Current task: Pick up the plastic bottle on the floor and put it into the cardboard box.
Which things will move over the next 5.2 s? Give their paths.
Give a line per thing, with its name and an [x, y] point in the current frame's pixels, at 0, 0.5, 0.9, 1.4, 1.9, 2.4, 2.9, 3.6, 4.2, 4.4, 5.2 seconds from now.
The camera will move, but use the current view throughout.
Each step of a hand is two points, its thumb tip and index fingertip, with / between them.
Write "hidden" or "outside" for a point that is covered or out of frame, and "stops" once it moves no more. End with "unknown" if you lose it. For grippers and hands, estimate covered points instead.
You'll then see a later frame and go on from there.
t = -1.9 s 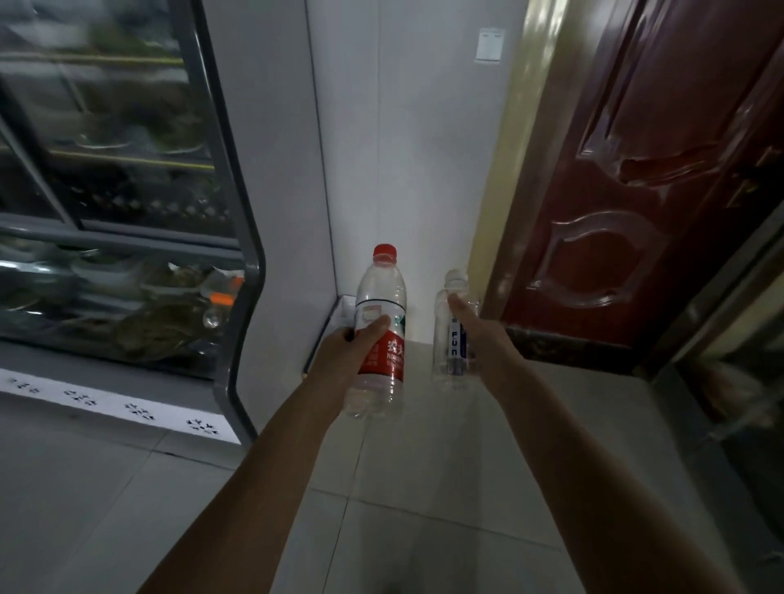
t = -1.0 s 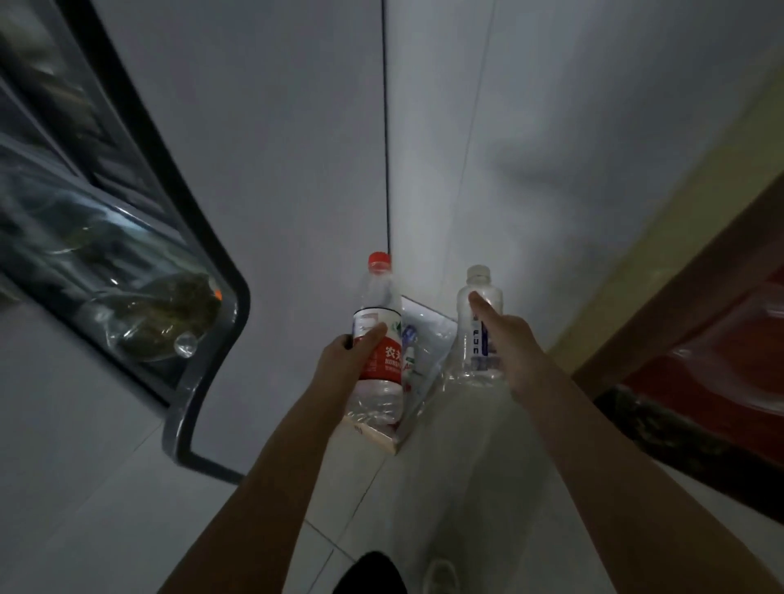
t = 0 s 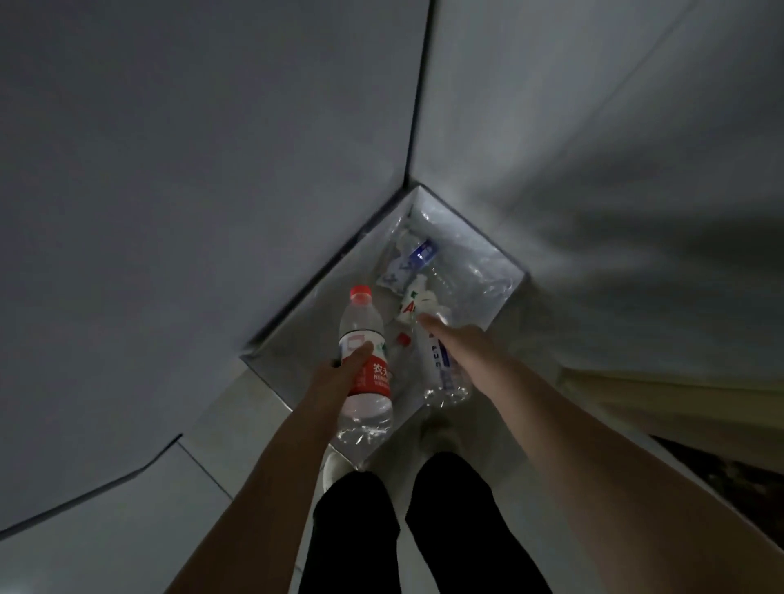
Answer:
clear bottle with red cap and red label: [364, 365] [352, 373] [346, 377] [334, 361] [334, 374] [334, 374] [334, 374] [334, 374] hidden hidden hidden
small clear bottle with white cap and blue label: [439, 353] [398, 345] [390, 353] [380, 342] [380, 342] [380, 342] [380, 342] hidden hidden hidden hidden
left hand: [375, 347]/[373, 361] [356, 352]/[353, 375] [354, 367]/[346, 378] [340, 348]/[331, 354] [328, 346]/[319, 335] unknown
right hand: [419, 313]/[429, 345] [383, 335]/[394, 336] [379, 339]/[391, 343] [384, 340]/[397, 332] [396, 305]/[410, 288] unknown

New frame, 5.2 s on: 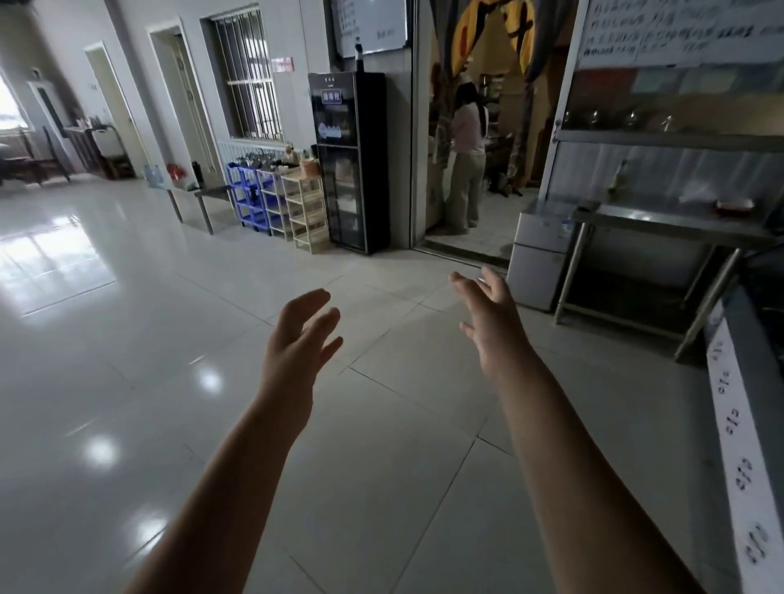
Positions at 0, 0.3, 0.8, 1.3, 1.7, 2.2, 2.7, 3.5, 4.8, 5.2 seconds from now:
left hand: [334, 310]/[331, 291] [320, 244]/[314, 230] [338, 196]/[338, 190] [380, 163]/[379, 158] [391, 151]/[391, 147] [410, 140]/[410, 136] [438, 138]/[438, 134] [462, 150]/[465, 148] [496, 212]/[498, 212] [490, 250]/[491, 251]
right hand: [452, 270]/[480, 260] [402, 238]/[428, 234] [388, 201]/[412, 201] [418, 164]/[434, 167] [421, 151]/[435, 153] [430, 135]/[442, 136] [456, 135]/[464, 138] [473, 150]/[479, 156] [494, 217]/[494, 222] [486, 256]/[484, 260]

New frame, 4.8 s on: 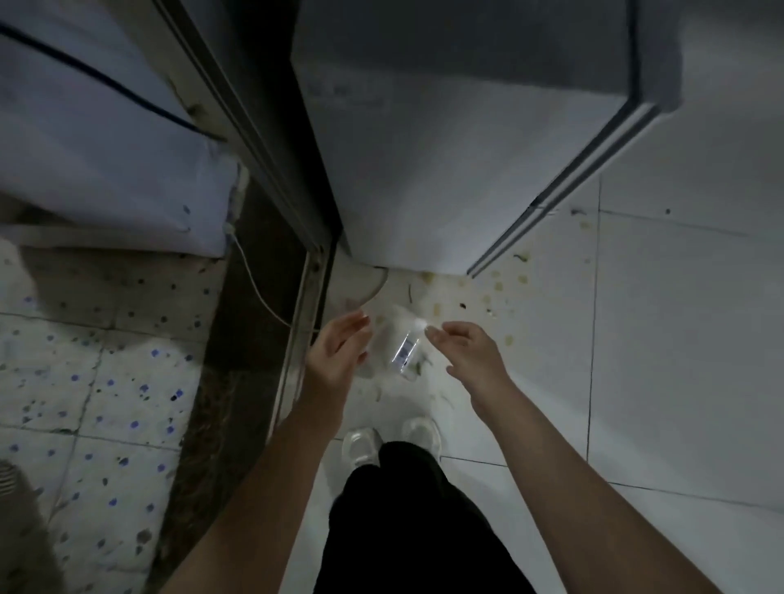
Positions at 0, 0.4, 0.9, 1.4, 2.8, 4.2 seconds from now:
small clear bottle with white cap and blue label: [359, 340] [359, 340] [359, 340] [356, 341] [377, 356] hidden
small clear bottle with white cap and blue label: [408, 349] [408, 349] [408, 349] [401, 352] [457, 347] hidden
left hand: [368, 331]/[367, 314] [370, 343]/[369, 336] [365, 346]/[364, 341] [357, 341]/[347, 337] [386, 365]/[365, 360] unknown
right hand: [425, 327]/[439, 325] [402, 347]/[416, 349] [399, 345]/[421, 348] [391, 353]/[397, 356] [454, 341]/[457, 353] unknown

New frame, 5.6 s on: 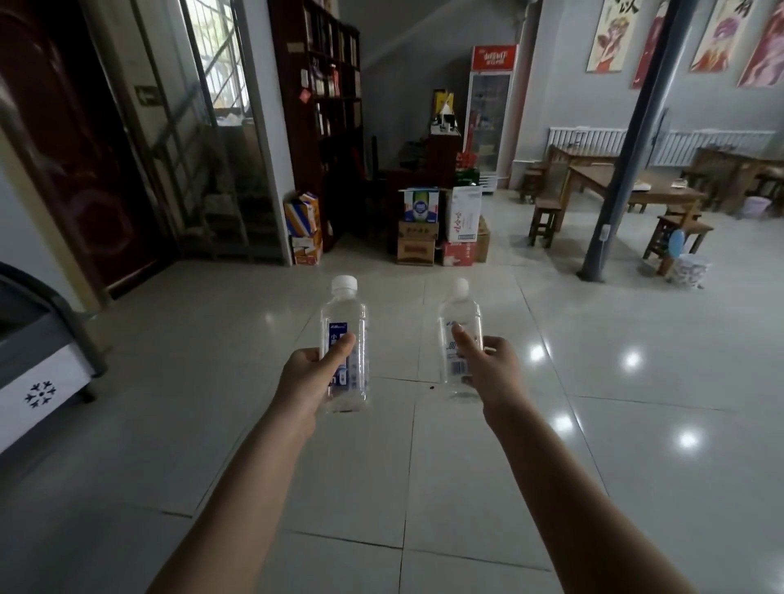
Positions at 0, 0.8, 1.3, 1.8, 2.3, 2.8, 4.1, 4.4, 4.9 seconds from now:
small clear bottle with white cap and blue label: [344, 345] [344, 211] [309, 181] [273, 172] [218, 171] [184, 172] [72, 188] [47, 199] [23, 239]
small clear bottle with white cap and blue label: [461, 339] [402, 214] [351, 184] [299, 172] [242, 171] [203, 168] [82, 187] [58, 200] [28, 238]
left hand: [354, 334]/[352, 362] [349, 204]/[349, 220] [312, 174]/[313, 187] [273, 164]/[275, 176] [218, 167]/[217, 173] [185, 164]/[183, 174] [69, 185]/[77, 191] [44, 197]/[54, 202] [19, 236]/[30, 241]
right hand: [451, 326]/[459, 343] [399, 201]/[404, 216] [349, 172]/[353, 184] [298, 163]/[299, 171] [239, 162]/[242, 172] [199, 160]/[201, 169] [76, 180]/[82, 189] [50, 193]/[56, 202] [18, 233]/[28, 241]

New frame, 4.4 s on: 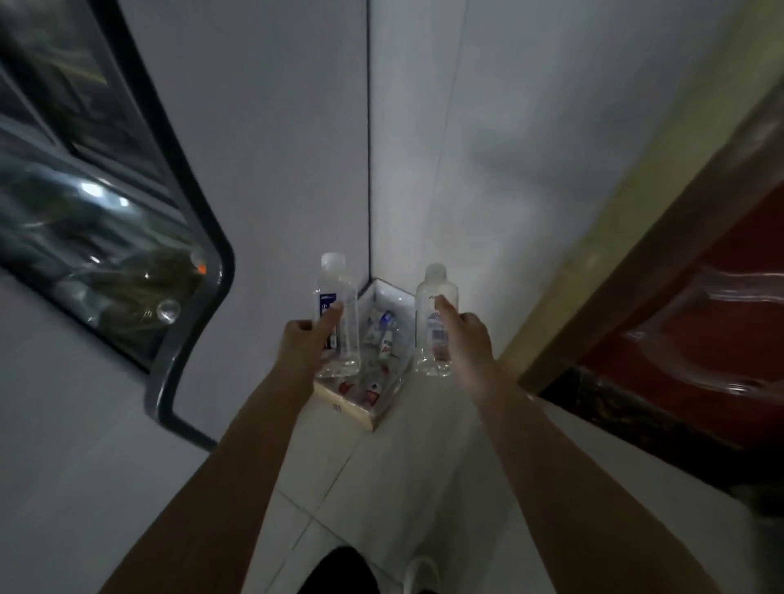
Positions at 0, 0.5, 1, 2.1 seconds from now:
small clear bottle with white cap and blue label: [337, 317] [347, 298] [360, 337] [364, 382]
small clear bottle with white cap and blue label: [435, 322] [396, 296] [390, 323] [383, 364]
left hand: [341, 306]/[339, 336] [349, 289]/[350, 309] [361, 330]/[362, 343] [363, 380]/[360, 388]
right hand: [441, 298]/[440, 319] [395, 277]/[400, 297] [386, 310]/[393, 325] [380, 367]/[387, 369]

